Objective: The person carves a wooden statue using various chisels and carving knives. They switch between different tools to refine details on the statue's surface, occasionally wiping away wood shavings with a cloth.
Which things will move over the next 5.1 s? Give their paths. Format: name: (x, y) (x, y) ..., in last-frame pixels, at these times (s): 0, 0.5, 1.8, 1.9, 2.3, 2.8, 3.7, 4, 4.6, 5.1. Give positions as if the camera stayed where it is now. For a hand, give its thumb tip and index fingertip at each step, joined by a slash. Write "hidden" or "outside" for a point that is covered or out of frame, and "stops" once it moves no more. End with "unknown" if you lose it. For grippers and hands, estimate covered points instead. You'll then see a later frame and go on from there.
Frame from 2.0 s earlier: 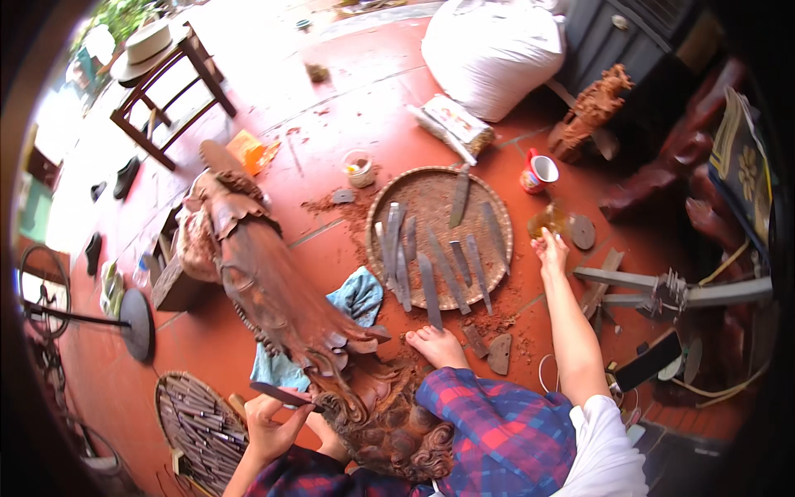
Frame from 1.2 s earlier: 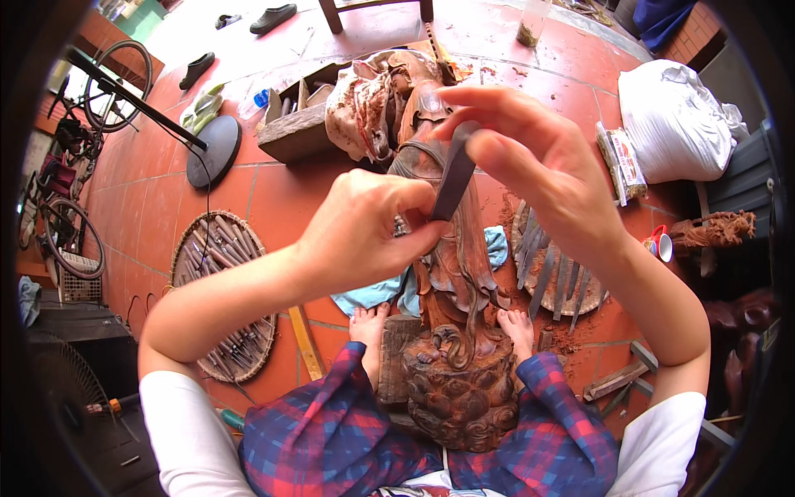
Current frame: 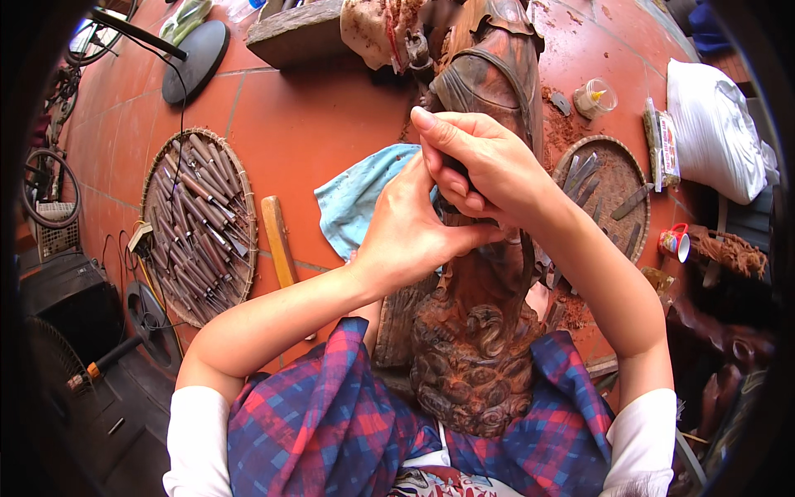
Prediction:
flat steel scraper blade: (457, 174) (455, 164) (459, 153) (463, 165) (461, 154) (457, 163) (461, 156) (471, 160) (461, 172) (462, 165)
left hand: (492, 233)/(461, 182) (492, 218)/(460, 156) (493, 217)/(463, 156) (498, 220)/(465, 157) (492, 216)/(470, 138) (494, 217)/(463, 154) (490, 221)/(461, 157) (494, 223)/(472, 146) (497, 223)/(465, 166) (491, 222)/(465, 163)
right hand: (415, 107)/(432, 164) (420, 95)/(438, 153) (442, 88)/(450, 143) (442, 94)/(453, 146) (447, 88)/(455, 142) (444, 91)/(454, 143) (454, 92)/(459, 142) (456, 90)/(460, 141) (442, 95)/(452, 147) (443, 95)/(454, 148)

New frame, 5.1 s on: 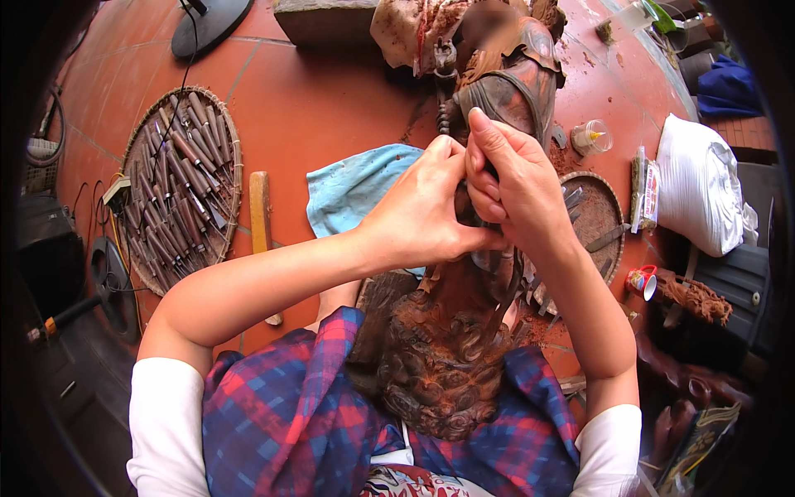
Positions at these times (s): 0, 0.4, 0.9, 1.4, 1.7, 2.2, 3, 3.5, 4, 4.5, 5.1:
flat steel scraper blade: (477, 176) (471, 177) (476, 179) (495, 194) (478, 180) hidden hidden hidden hidden (488, 170) (482, 169)
left hand: (491, 234)/(476, 175) (484, 232)/(475, 163) (482, 233)/(479, 169) (486, 236)/(477, 186) (487, 231)/(473, 183) (474, 244)/(476, 183) (474, 247)/(470, 209) (468, 249)/(470, 204) (487, 240)/(478, 182) (505, 239)/(479, 182) (490, 233)/(475, 170)
right hand: (479, 109)/(476, 159) (477, 105)/(472, 155) (489, 109)/(479, 160) (500, 123)/(486, 180) (487, 118)/(474, 171) (472, 138)/(477, 194) (448, 161)/(454, 206) (431, 165)/(443, 211) (483, 114)/(472, 163) (486, 109)/(475, 155) (485, 110)/(476, 154)

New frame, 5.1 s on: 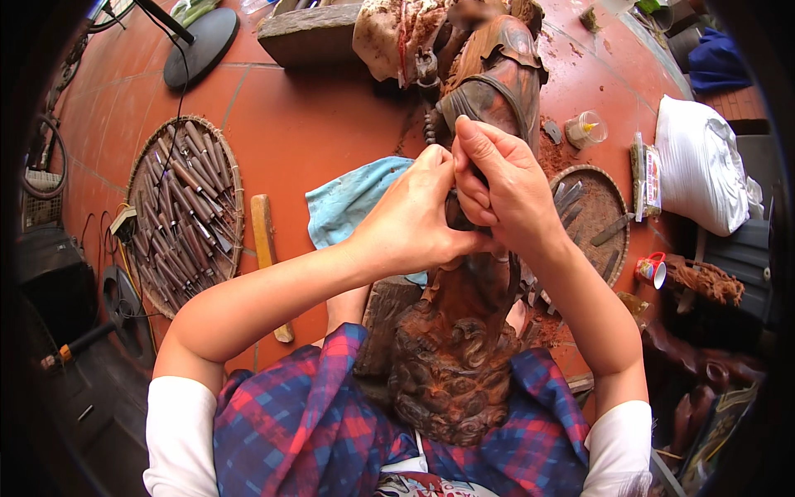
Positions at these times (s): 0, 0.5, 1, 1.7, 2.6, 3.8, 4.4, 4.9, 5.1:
flat steel scraper blade: (470, 176) (476, 170) (475, 168) (582, 300) (517, 288) (528, 275) (566, 293) (623, 300) (616, 293)
left hand: (485, 238)/(465, 177) (489, 235)/(468, 177) (487, 229)/(463, 177) (492, 303)/(498, 254) (433, 353)/(482, 291) (374, 328)/(382, 323) (371, 326)/(379, 323) (363, 307)/(367, 306) (366, 304)/(360, 297)
right hand: (464, 117)/(460, 163) (474, 112)/(466, 159) (468, 113)/(462, 159) (620, 304)/(560, 300) (493, 287)/(521, 293) (499, 270)/(526, 277) (539, 313)/(561, 301) (625, 289)/(597, 260) (593, 315)/(574, 286)

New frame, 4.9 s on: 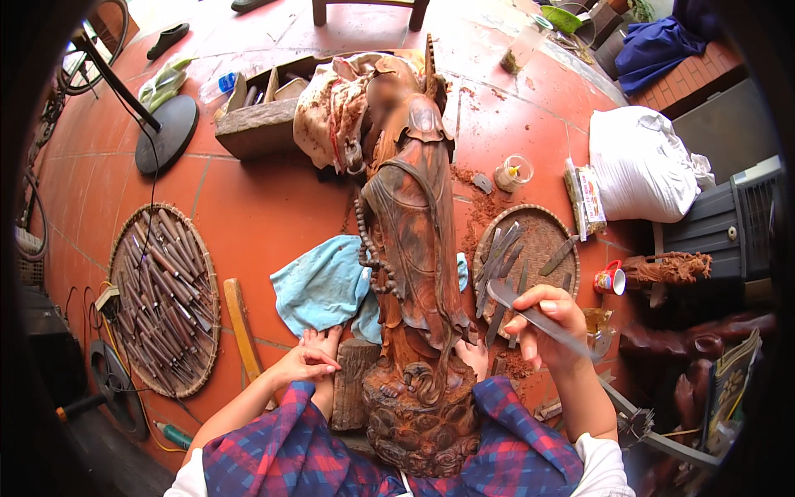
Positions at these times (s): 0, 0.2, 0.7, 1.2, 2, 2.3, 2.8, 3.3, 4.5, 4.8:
flat steel scraper blade: (542, 321) (532, 317) (460, 334) (450, 325) (449, 324) (446, 320) (450, 314) (440, 309) (454, 322) (458, 320)
left hand: (332, 372)/(337, 371) (335, 370)/(329, 365) (348, 372)/(332, 366) stops
right hand: (541, 311)/(509, 294) (514, 340)/(491, 320) (435, 333)/(455, 326) (427, 320)/(448, 322) (421, 318)/(443, 315) (418, 318)/(440, 314) (420, 317)/(440, 313) (418, 317)/(439, 311) (420, 317)/(442, 318) (424, 313)/(444, 316)

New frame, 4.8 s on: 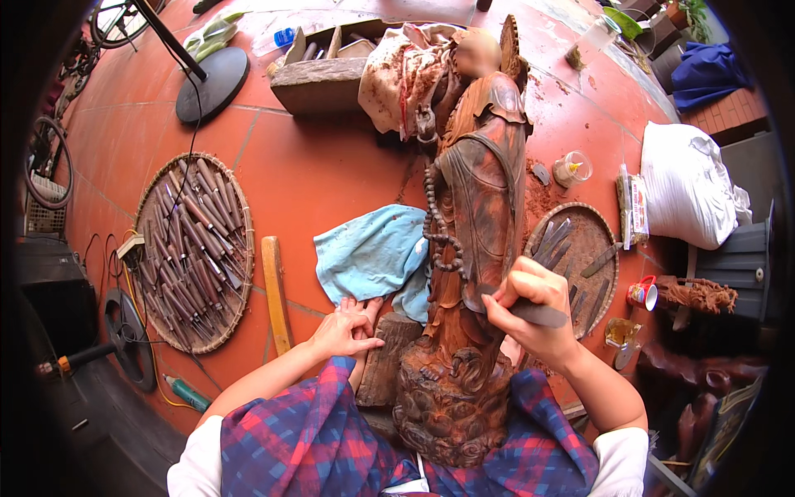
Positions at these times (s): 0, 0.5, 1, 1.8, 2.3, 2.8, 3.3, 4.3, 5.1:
left hand: (380, 346)/(363, 336) (381, 347)/(364, 336) (382, 345)/(365, 335) (382, 345)/(366, 335) (382, 345)/(366, 336) (384, 345)/(366, 335) (384, 346)/(366, 336) (443, 356)/(467, 281) (445, 385)/(482, 305)

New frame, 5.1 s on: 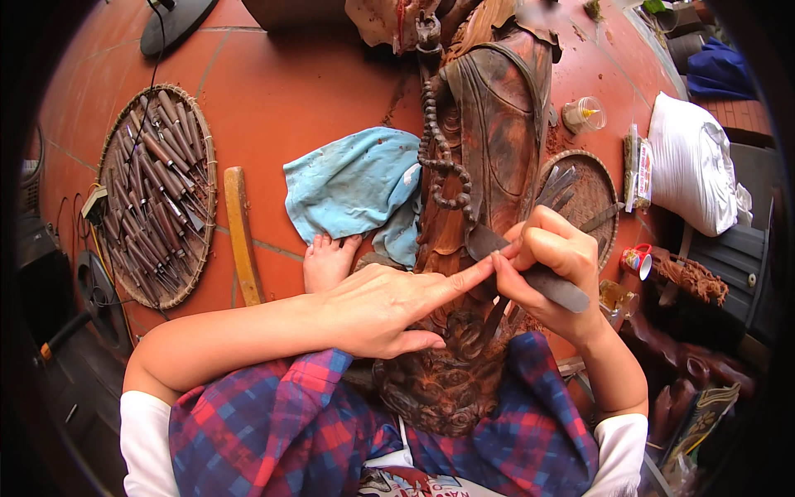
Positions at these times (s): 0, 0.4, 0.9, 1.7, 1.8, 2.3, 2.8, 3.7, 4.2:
flat steel scraper blade: (528, 270) (539, 268) (549, 272) (550, 273) (543, 252) (570, 273) (586, 275) (586, 283) (541, 275)
left hand: (437, 349)/(491, 256) (436, 352)/(490, 259) (447, 358)/(496, 268) (438, 334)/(496, 252) (437, 328)/(495, 244) (432, 301)/(461, 257) (310, 221)/(316, 210) (397, 280)/(399, 255) (444, 334)/(500, 241)
right hand: (498, 255)/(526, 262) (500, 254)/(527, 262) (509, 263)/(537, 264) (508, 252)/(535, 262) (505, 241)/(532, 251) (532, 258)/(556, 268) (551, 257)/(574, 271) (544, 282)/(572, 284) (513, 268)/(545, 272)

